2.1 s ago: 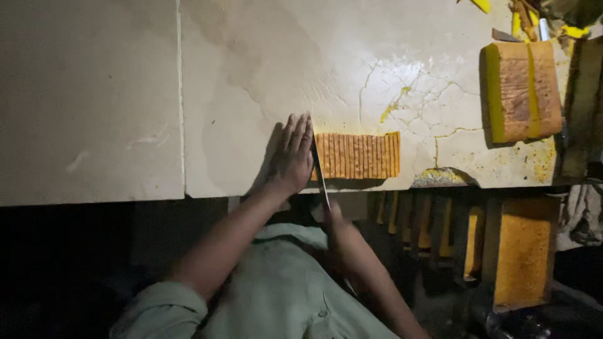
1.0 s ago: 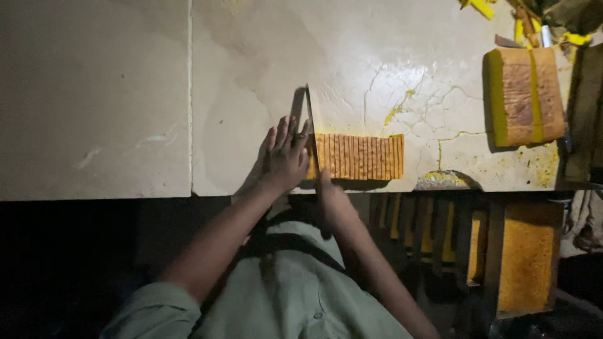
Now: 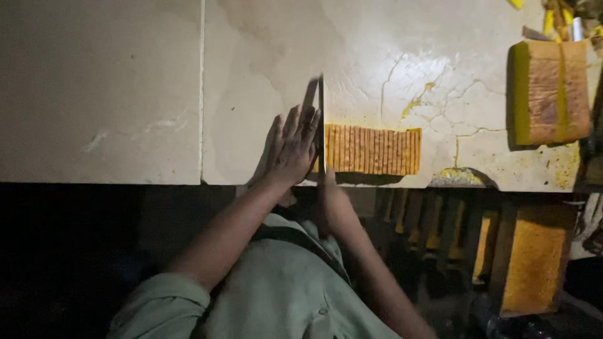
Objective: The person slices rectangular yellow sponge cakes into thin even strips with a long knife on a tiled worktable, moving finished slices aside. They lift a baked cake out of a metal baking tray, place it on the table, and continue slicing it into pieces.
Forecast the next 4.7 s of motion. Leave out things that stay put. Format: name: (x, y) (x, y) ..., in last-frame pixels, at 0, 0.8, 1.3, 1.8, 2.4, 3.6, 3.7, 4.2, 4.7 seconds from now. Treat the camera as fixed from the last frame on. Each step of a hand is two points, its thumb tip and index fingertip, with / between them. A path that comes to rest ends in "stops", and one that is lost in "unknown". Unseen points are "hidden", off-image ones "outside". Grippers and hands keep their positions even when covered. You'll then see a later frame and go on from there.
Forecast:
long slicing knife: (322, 137) (411, 115) (376, 95) outside (308, 97) (527, 171) (536, 150) (459, 117) (414, 169)
rectangular yellow sponge cake: (366, 151) (355, 148) (308, 121) (74, 10) hidden hidden hidden hidden hidden
rectangular yellow sponge cake: (535, 93) (535, 93) (535, 93) (535, 93) (535, 93) (531, 102) (539, 99) (370, 136) (370, 141)
left hand: (314, 142)/(317, 108) (281, 160)/(285, 144) (262, 142)/(237, 112) (93, 66)/(1, 13) (191, 112)/(156, 80) (524, 57)/(527, 42) (532, 76)/(541, 52) (349, 121)/(328, 93) (397, 168)/(416, 120)
right hand: (317, 201)/(333, 180) (415, 176)/(418, 166) (364, 141)/(372, 128) (165, 24)/(153, 4) (328, 157)/(326, 140) (499, 192)/(501, 193) (508, 176)/(512, 174) (450, 167)/(448, 152) (416, 215)/(419, 201)

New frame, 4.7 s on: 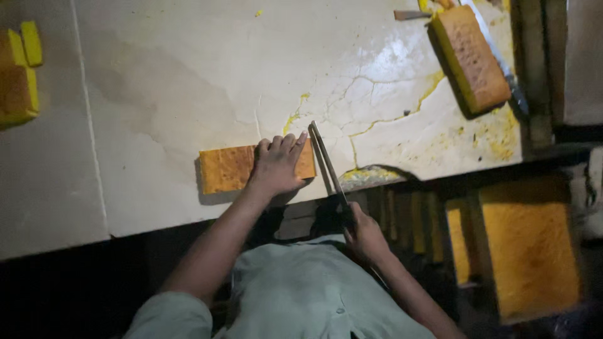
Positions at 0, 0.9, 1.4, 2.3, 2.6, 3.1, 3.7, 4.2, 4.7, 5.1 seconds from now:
long slicing knife: (334, 179) (312, 205) (345, 211) (310, 193) (289, 144) (299, 162) (298, 179) (309, 214) (282, 171) (290, 162)
rectangular yellow sponge cake: (256, 166) (244, 183) (238, 184) (246, 183) (246, 181) stops
thin cake crust strip: hidden (303, 174) (307, 124) hidden hidden hidden hidden hidden hidden hidden
left hand: (304, 184)/(304, 133) (299, 177)/(291, 146) (308, 177)/(308, 159) (293, 171)/(285, 143) (289, 169)/(281, 140) (290, 169)/(279, 139) (285, 171)/(274, 142) (282, 173)/(272, 146) (279, 173)/(268, 144) (278, 171)/(265, 143)
right hand: (347, 226)/(347, 210) (316, 255)/(322, 232) (339, 258)/(347, 250) (321, 247)/(325, 216) (289, 201)/(304, 177) (313, 226)/(318, 194) (315, 237)/(314, 201) (311, 281)/(321, 237) (292, 228)/(300, 209) (303, 216)/(306, 186)

